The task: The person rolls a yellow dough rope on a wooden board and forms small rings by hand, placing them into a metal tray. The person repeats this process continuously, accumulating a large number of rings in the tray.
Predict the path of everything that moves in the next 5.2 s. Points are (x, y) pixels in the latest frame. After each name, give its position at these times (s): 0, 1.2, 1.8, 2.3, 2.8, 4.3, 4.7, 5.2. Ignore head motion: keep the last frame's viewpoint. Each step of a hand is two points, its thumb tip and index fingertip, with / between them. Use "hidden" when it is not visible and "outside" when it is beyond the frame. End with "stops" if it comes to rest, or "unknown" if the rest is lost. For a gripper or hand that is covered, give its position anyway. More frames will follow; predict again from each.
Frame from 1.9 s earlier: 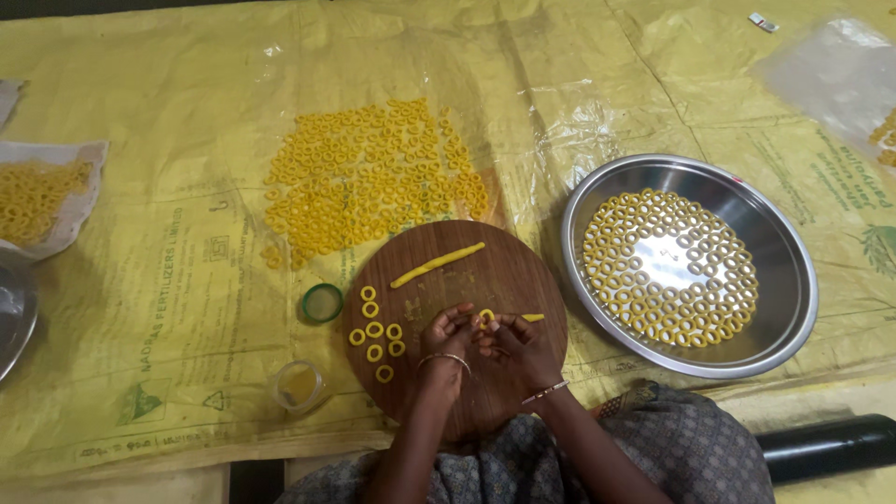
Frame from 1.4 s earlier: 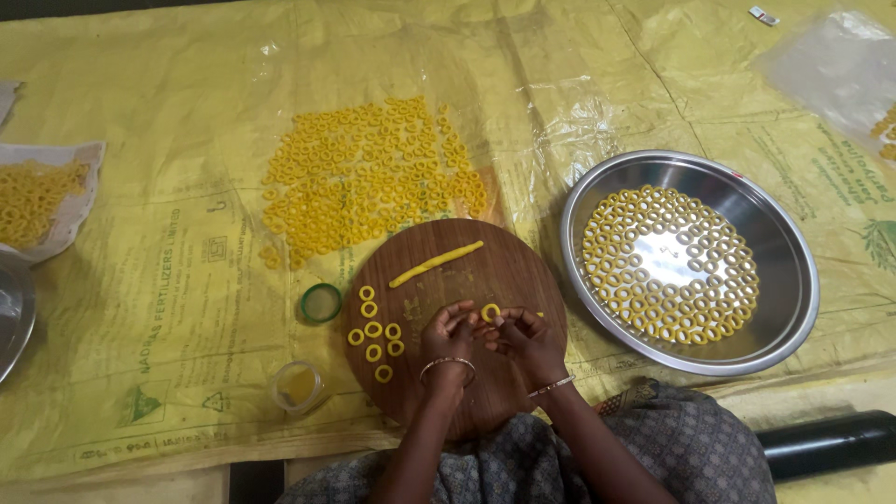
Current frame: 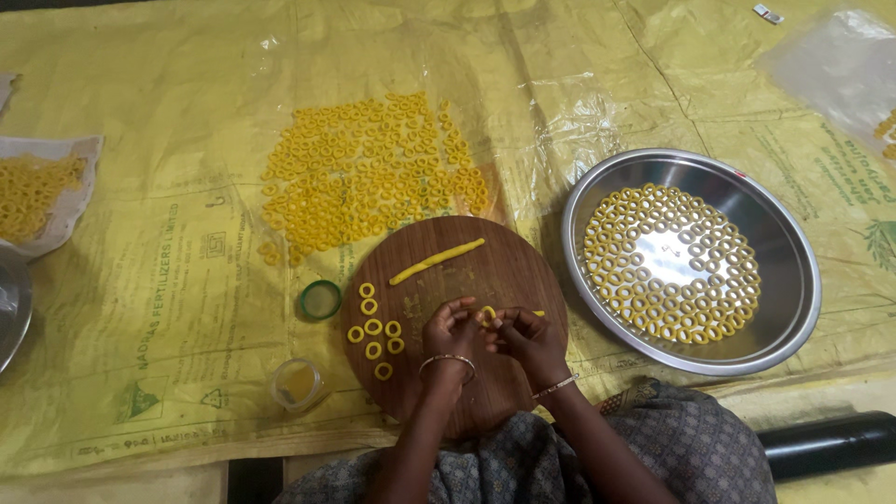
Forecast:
short yellow dough rope: (532, 314) (532, 314) (532, 314) (532, 314) (522, 321) (487, 305) (484, 309) (485, 317)
yellow dough ring: (487, 316) (479, 315) (400, 304) (389, 309) (389, 309) hidden hidden hidden
left hand: (480, 314)/(474, 301) (473, 314)/(467, 304) (330, 292)/(327, 281) (330, 288)/(329, 278) (349, 292)/(344, 282) (378, 291)/(375, 283) stops
right hand: (500, 321)/(493, 320) (498, 318)/(490, 316) (407, 302)/(415, 294) (396, 301)/(395, 288) (503, 301)/(492, 290) (455, 343)/(450, 304) (459, 344)/(452, 306) (458, 355)/(457, 315)

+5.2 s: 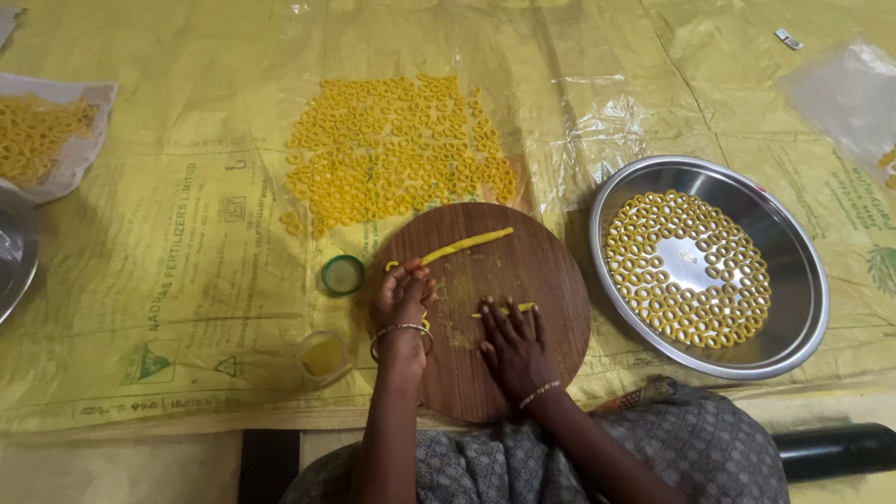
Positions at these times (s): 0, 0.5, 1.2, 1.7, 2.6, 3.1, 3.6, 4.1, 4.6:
short yellow dough rope: (505, 309) (507, 314) (511, 304) (512, 309) (515, 314) (515, 315) (516, 316) (507, 309) (528, 302)
left hand: (421, 274)/(417, 264) (421, 275)/(417, 267) (423, 274)/(419, 266) (426, 275)/(422, 268) (425, 277)/(421, 270) (425, 279)/(422, 271) (427, 279)/(424, 272) (463, 305)/(464, 294) (487, 317)/(488, 311)
right hand: (484, 344)/(486, 304) (492, 352)/(492, 314) (489, 325)/(493, 288) (493, 336)/(499, 299) (500, 349)/(505, 310) (503, 347)/(508, 308) (506, 348)/(510, 309) (542, 318)/(531, 289) (528, 340)/(521, 317)

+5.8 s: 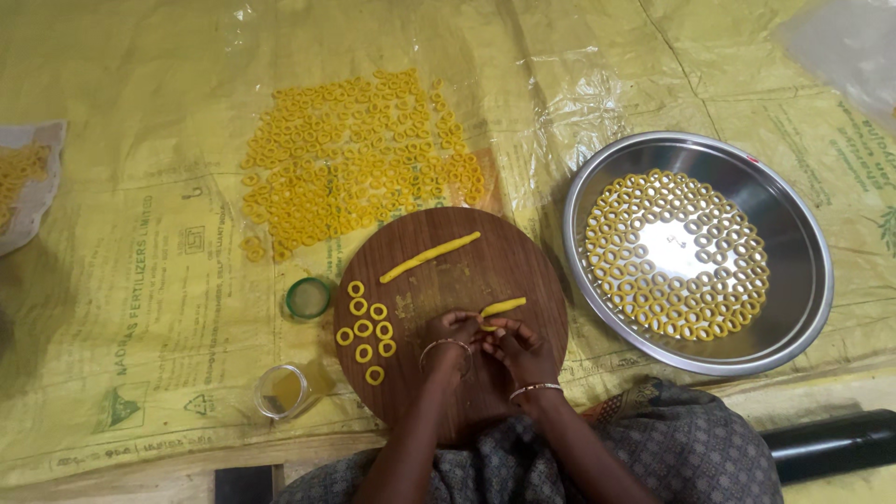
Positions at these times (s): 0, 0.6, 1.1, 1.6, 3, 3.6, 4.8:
short yellow dough rope: (503, 307) (503, 307) (503, 307) (503, 307) (491, 325) (523, 302) (529, 304)
yellow dough ring: (487, 329) (483, 325) (481, 326) (482, 325) (471, 323) (442, 318) (476, 331)
left hand: (479, 317)/(477, 316) (476, 316)/(477, 314) (476, 316)/(479, 317) (480, 319)/(477, 318) (471, 321)/(462, 315) (439, 308)/(441, 304) (470, 327)/(465, 308)
right hand: (498, 330)/(490, 324) (496, 320)/(495, 315) (494, 323)/(487, 315) (489, 323)/(486, 316) (491, 335)/(484, 318) (496, 323)/(488, 299) (486, 322)/(480, 313)

